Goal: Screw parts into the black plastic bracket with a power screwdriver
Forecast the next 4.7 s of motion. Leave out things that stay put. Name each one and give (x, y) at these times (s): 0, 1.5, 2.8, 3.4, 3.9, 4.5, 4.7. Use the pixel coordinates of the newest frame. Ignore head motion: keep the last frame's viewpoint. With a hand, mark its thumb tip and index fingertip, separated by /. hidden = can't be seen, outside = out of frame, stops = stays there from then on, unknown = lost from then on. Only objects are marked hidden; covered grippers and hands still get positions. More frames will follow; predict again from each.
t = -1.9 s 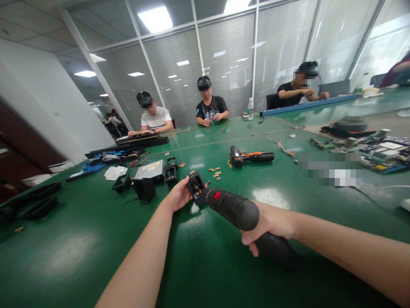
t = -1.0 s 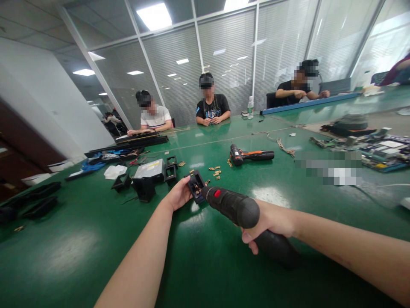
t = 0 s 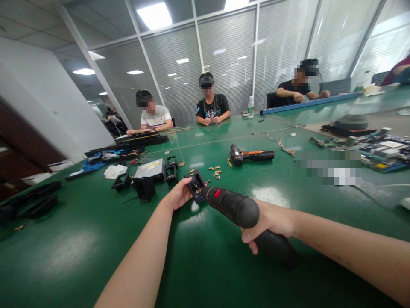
black power screwdriver with red switch: (240, 211) (240, 212) (241, 202) (244, 197) (245, 194) (243, 197) (243, 197)
left hand: (193, 178)/(201, 180) (198, 184)/(202, 181) (200, 194)/(199, 182) (202, 191)/(199, 179) stops
right hand: (244, 247)/(246, 237) (244, 246)/(245, 236) (248, 235)/(228, 218) (238, 223)/(226, 202) (237, 229)/(218, 196) (234, 235)/(219, 210) (234, 232)/(218, 207)

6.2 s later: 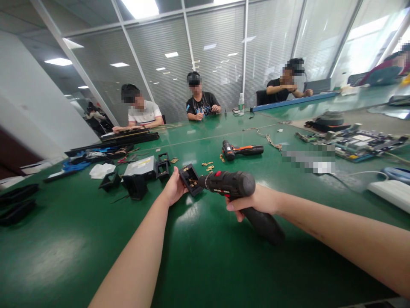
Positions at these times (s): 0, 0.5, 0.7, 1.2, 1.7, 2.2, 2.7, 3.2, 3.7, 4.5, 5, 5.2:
black power screwdriver with red switch: (238, 186) (239, 184) (238, 186) (235, 192) (234, 192) (234, 194) (235, 191) (235, 191) (234, 190) (234, 192) (237, 189) (237, 188)
right hand: (228, 213)/(218, 200) (228, 212)/(217, 197) (227, 213)/(216, 198) (224, 219)/(218, 205) (224, 220)/(222, 208) (223, 222)/(227, 210) (224, 219)/(218, 206) (224, 220)/(223, 208) (224, 220)/(223, 207) (225, 221)/(221, 209) (228, 217)/(226, 204) (229, 215)/(221, 199)

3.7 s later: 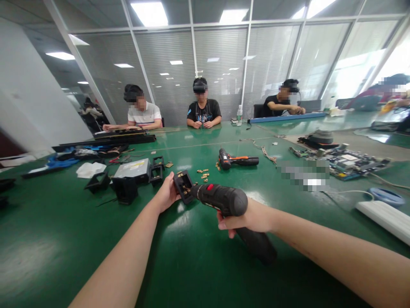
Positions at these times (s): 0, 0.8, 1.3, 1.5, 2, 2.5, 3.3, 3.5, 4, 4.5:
right hand: (217, 233)/(217, 219) (218, 235)/(215, 220) (222, 230)/(220, 215) (223, 228)/(216, 210) (221, 232)/(223, 221) (219, 234)/(225, 223) (220, 231)/(223, 221) (220, 232)/(223, 222) (219, 232)/(226, 224) (219, 233)/(214, 216)

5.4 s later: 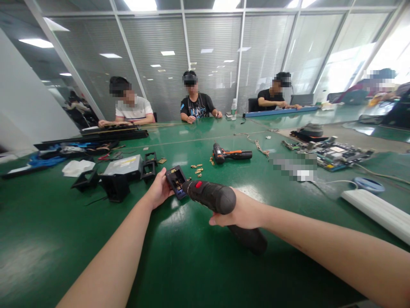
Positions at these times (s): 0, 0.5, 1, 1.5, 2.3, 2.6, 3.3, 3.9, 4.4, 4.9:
right hand: (211, 226)/(208, 213) (212, 227)/(207, 212) (212, 227)/(217, 217) (212, 225)/(212, 214) stops

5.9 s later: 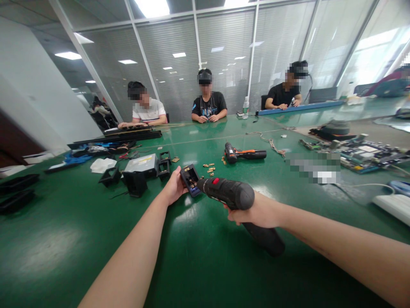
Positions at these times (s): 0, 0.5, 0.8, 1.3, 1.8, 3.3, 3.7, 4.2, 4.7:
black power screwdriver with red switch: (236, 195) (236, 195) (236, 195) (236, 195) (236, 195) (237, 194) (237, 194) (239, 191) (224, 212)
right hand: (233, 220)/(229, 211) (232, 220)/(229, 211) (232, 221)/(228, 210) (231, 221)/(229, 211) (231, 221)/(226, 209) (232, 219)/(224, 206) (231, 220)/(224, 207) (229, 221)/(225, 207) (229, 245)/(225, 227)

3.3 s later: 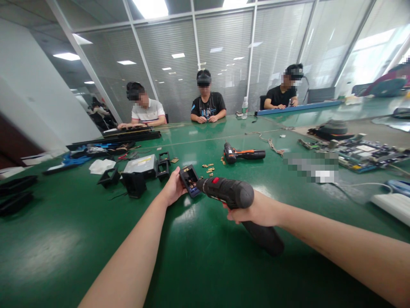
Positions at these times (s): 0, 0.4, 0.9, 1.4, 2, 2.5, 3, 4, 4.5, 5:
black power screwdriver with red switch: (236, 194) (236, 194) (238, 191) (223, 212) (230, 197) (230, 195) (230, 196) (229, 208) (231, 204) (234, 200)
left hand: (181, 166)/(194, 172) (181, 166)/(194, 172) (180, 166)/(194, 172) (179, 168)/(193, 174) (179, 168)/(193, 172) (179, 168)/(191, 171) (178, 168)/(191, 171) (184, 174)/(189, 178) (189, 178)/(190, 179) (189, 177)/(190, 180)
right hand: (232, 220)/(223, 206) (231, 221)/(224, 207) (229, 221)/(224, 207) (228, 245)/(225, 228) (232, 229)/(226, 216) (234, 228)/(229, 215) (234, 228)/(228, 214) (232, 237)/(232, 218) unknown

